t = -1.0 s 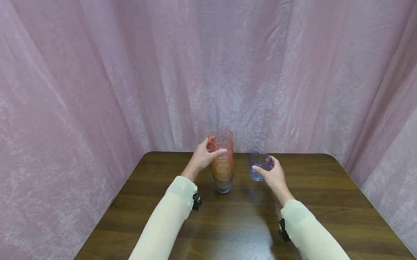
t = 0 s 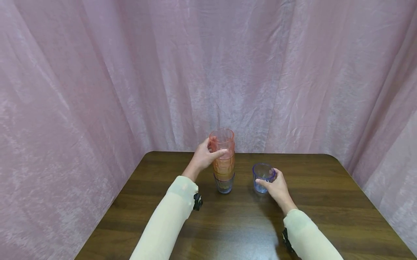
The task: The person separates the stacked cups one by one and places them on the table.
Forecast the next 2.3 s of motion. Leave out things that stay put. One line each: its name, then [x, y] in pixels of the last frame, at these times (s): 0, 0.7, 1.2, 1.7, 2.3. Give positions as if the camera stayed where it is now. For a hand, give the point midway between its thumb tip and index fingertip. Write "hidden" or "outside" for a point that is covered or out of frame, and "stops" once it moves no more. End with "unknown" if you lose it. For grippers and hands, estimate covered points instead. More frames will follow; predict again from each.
right hand: [263, 174] [263, 177] [264, 177] [267, 171] [263, 155]

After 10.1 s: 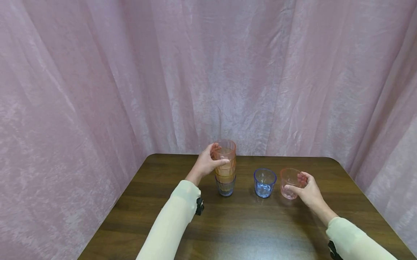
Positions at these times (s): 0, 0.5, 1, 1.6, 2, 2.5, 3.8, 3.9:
right hand: [291, 178] [289, 182] [290, 182] [294, 177] [293, 166] unknown

